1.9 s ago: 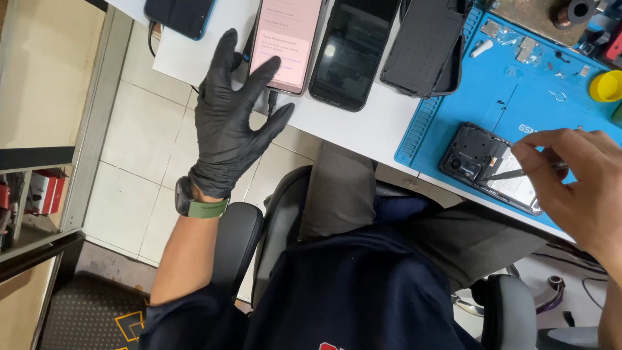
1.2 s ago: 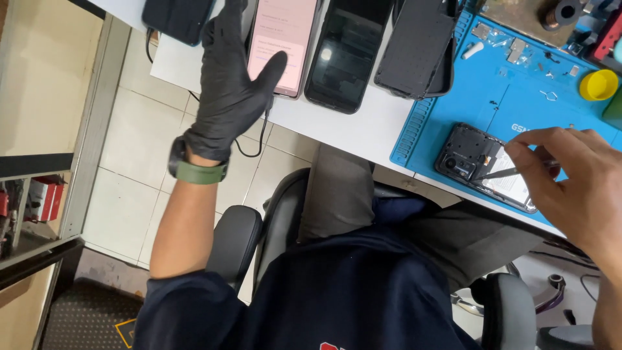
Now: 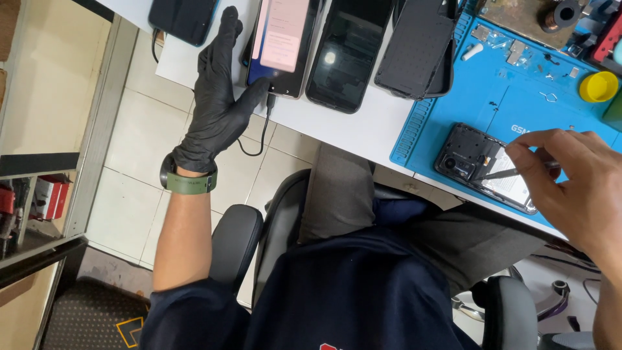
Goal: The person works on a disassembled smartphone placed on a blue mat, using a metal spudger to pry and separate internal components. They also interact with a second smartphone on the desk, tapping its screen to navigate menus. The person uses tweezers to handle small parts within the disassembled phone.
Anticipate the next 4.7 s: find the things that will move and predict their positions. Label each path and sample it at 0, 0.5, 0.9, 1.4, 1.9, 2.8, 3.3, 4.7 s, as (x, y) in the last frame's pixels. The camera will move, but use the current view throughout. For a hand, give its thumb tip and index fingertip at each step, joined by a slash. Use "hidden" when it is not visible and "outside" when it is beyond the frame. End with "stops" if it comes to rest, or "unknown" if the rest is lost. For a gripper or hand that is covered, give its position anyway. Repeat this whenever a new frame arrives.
thin metal pry tool: (508, 172) (508, 173) (511, 173) (511, 173) (511, 172) (510, 173) (494, 181) hidden
left hand: (270, 78)/(228, 18) (265, 57)/(242, 8) (280, 65)/(273, 27) (260, 62)/(237, 15) (285, 64)/(250, 5) (268, 57)/(239, 7) (278, 71)/(239, 7) (473, 236)/(492, 212)
right hand: (516, 156)/(521, 148) (513, 154)/(520, 148) (520, 155)/(523, 147) (515, 154)/(519, 147) (516, 154)/(521, 144) (518, 152)/(521, 145) (505, 182)/(505, 163) (503, 191)/(510, 167)

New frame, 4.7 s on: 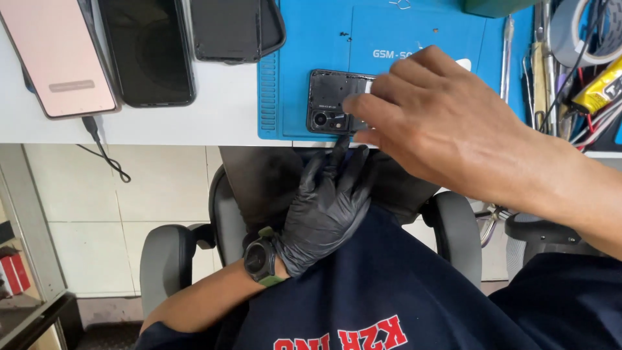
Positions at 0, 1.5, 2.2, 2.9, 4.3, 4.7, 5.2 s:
thin metal pry tool: hidden (426, 97) (356, 126) hidden (312, 141) (313, 142) (322, 147)
left hand: (366, 187)/(376, 156) (345, 26)/(330, 41) (316, 135)/(307, 117) (308, 153)/(303, 131) (309, 141)/(298, 122) stops
right hand: (365, 138)/(358, 110) (447, 96)/(446, 94) (372, 128)/(368, 120) (357, 147)/(296, 142) (374, 148)/(326, 147) (358, 148)/(322, 155) (343, 150)/(340, 158)

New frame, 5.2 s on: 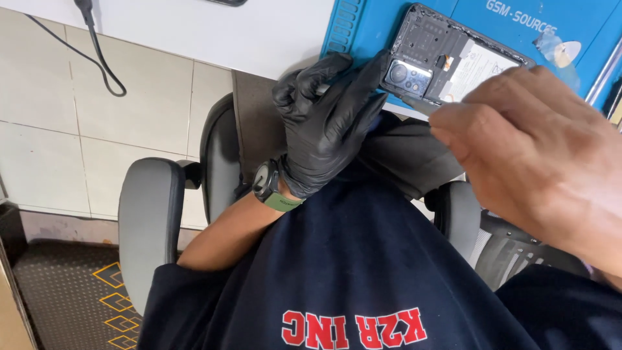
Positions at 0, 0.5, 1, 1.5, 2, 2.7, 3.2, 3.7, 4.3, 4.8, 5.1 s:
thin metal pry tool: (420, 105) (407, 96) (429, 88) (454, 77) (483, 65) (486, 48) (589, 103) (587, 127) (544, 124) (536, 127) (531, 129)
left hand: (377, 90)/(379, 64) (379, 89)/(380, 61) (373, 96)/(374, 71) (366, 99)/(373, 69) (386, 84)/(387, 59) (387, 86)/(386, 61) (421, 134)/(424, 106) (485, 166)/(506, 150) (488, 164)/(506, 142) (490, 163)/(505, 149) (452, 171)/(475, 155)
right hand: (449, 116)/(444, 126) (433, 116)/(437, 115) (453, 92)/(395, 77) (361, 103)/(435, 98) (506, 69)/(511, 62) (511, 54)/(507, 54) (620, 102)/(614, 100) (612, 137)/(611, 141) (593, 159)/(574, 150) (604, 147)/(566, 111) (532, 146)/(539, 111)

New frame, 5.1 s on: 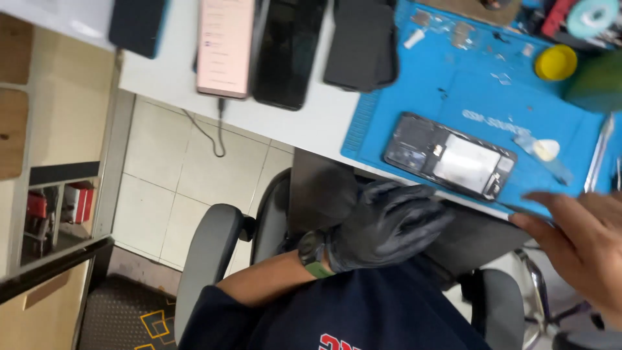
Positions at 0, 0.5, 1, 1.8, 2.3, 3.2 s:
thin metal pry tool: (520, 209) (532, 206) (553, 212) (546, 205) (540, 204) hidden
left hand: (431, 228)/(446, 214) (164, 82)/(182, 37) (175, 78)/(210, 51) unknown
right hand: (524, 224)/(524, 194) (543, 214)/(537, 195) (563, 214)/(563, 203) (542, 208)/(550, 196) (535, 211)/(556, 198) unknown

